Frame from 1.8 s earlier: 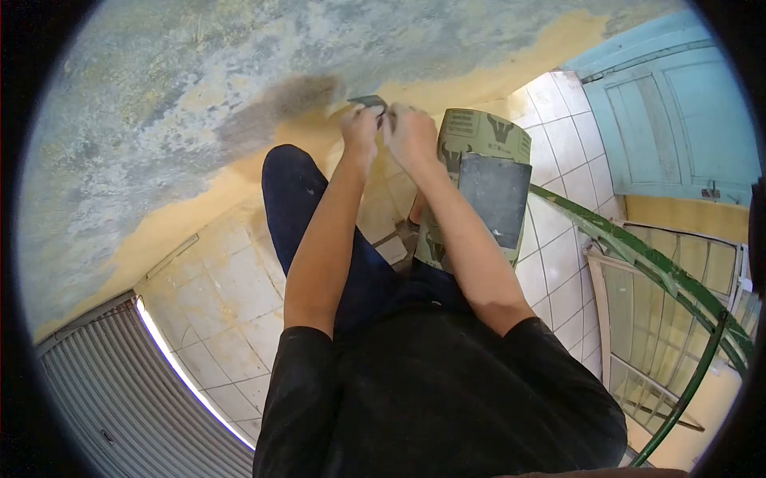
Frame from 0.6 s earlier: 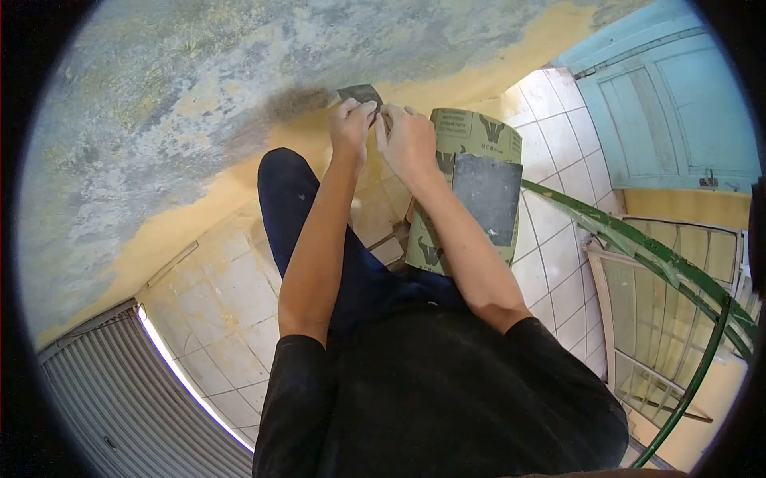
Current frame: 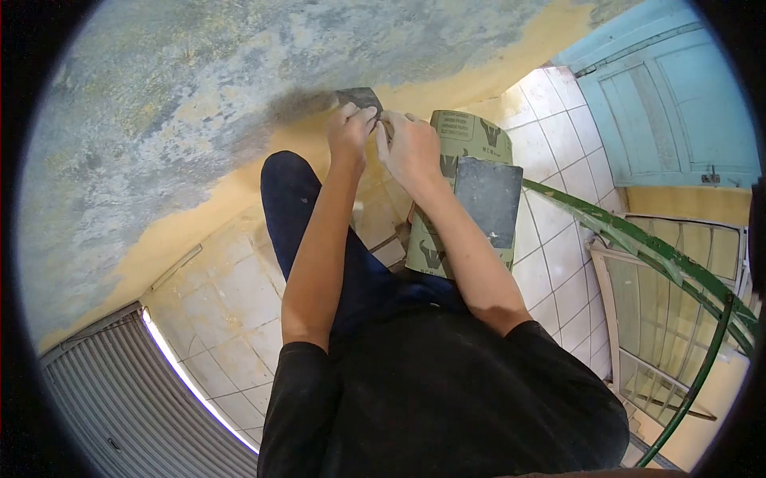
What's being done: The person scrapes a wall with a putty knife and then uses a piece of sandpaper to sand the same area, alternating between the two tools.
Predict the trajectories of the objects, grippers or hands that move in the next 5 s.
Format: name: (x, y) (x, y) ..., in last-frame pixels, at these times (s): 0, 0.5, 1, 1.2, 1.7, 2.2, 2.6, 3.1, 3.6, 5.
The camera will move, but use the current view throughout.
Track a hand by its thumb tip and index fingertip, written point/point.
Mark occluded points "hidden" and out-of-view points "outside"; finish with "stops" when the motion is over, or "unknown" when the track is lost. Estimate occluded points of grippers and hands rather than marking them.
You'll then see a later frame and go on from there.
metal putty knife: (365, 100) (357, 109) (357, 108) (358, 108) (359, 109) (359, 110) (358, 112) (359, 112) (358, 108) (355, 113)
left hand: (372, 109)/(363, 118) (363, 112)/(357, 120) (363, 115)/(355, 123) (363, 113)/(355, 123) (367, 112)/(358, 122) (365, 115)/(358, 121) stops
right hand: (381, 125)/(388, 120) (371, 124)/(378, 121) (369, 127)/(377, 126) (369, 129)/(377, 128) (372, 128)/(380, 124) (371, 127)/(378, 125) (369, 128)/(376, 127) stops

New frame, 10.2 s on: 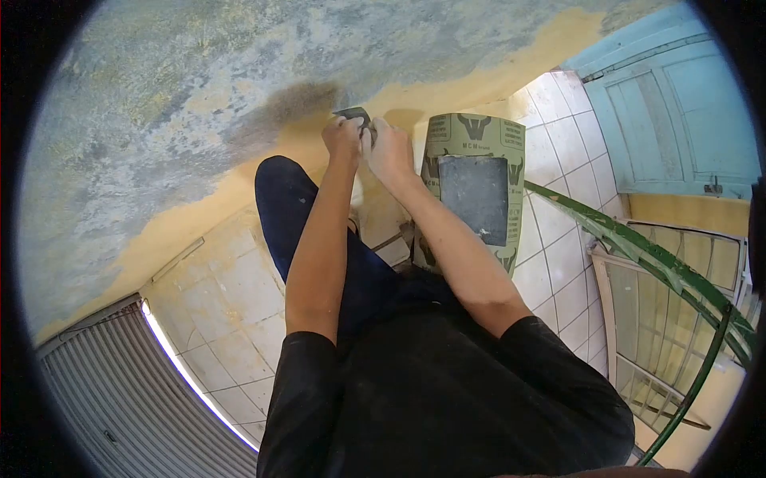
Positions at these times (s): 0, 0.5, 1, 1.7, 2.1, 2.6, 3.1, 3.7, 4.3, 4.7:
metal putty knife: (357, 116) (354, 116) (351, 115) (348, 118) (346, 119) (349, 119) (352, 118) (354, 117) (341, 121) (340, 119)
left hand: (361, 121)/(357, 121) (355, 119)/(353, 121) (354, 120)/(350, 123) (351, 121)/(345, 125) (348, 120)/(344, 124) (353, 123)/(347, 126) (356, 120)/(348, 127) (357, 121)/(352, 118) (346, 124)/(344, 125) (342, 126)/(340, 125)
right hand: (366, 133)/(372, 132) (364, 136)/(370, 135) (362, 139)/(369, 140) (358, 138)/(365, 138) (354, 136)/(361, 135) (359, 137)/(366, 138) (361, 137)/(368, 136) (364, 136)/(371, 135) (353, 139)/(360, 139) (352, 143)/(360, 141)

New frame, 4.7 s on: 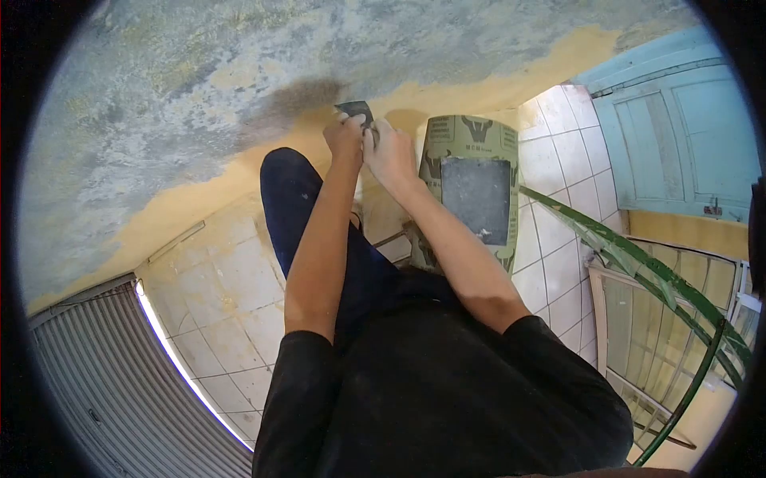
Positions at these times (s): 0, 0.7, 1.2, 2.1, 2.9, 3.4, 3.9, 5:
metal putty knife: (359, 111) (357, 116) (355, 111) (349, 114) (344, 115) (342, 117) stops
left hand: (360, 118)/(358, 117) (360, 116)/(358, 120) (357, 121)/(352, 122) (350, 115)/(346, 122) (347, 122)/(340, 126) (344, 122)/(339, 126) (344, 122)/(342, 126) (342, 123)/(337, 130)
right hand: (371, 135)/(378, 135) (367, 131)/(374, 132) (365, 135)/(371, 136) (358, 135)/(363, 133) (354, 139)/(360, 141) (351, 139)/(356, 139) stops

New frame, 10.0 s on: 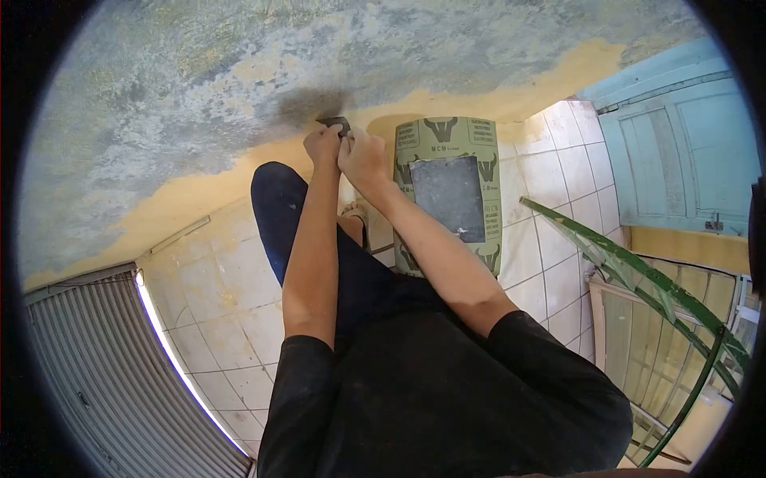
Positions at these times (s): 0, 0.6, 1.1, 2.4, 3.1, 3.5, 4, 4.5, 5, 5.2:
metal putty knife: (339, 124) (338, 123) (335, 125) (329, 121) (326, 127) (330, 120) (344, 118) (359, 117) (366, 117) (369, 116)
left hand: (340, 123)/(338, 136) (339, 124)/(338, 137) (336, 127)/(334, 140) (329, 127)/(327, 138) (327, 128)/(324, 139) (328, 126)/(326, 139) (345, 123)/(344, 133) (360, 119)/(359, 126) (366, 120)/(366, 125) (369, 117)/(367, 122)
right hand: (347, 140)/(352, 140) (347, 140)/(351, 141) (344, 144)/(349, 143) (336, 143)/(343, 146) (334, 145)/(340, 149) (337, 143)/(343, 146) (350, 140)/(356, 142) (366, 136)/(373, 138) (373, 139)/(378, 139) (374, 133)/(379, 134)

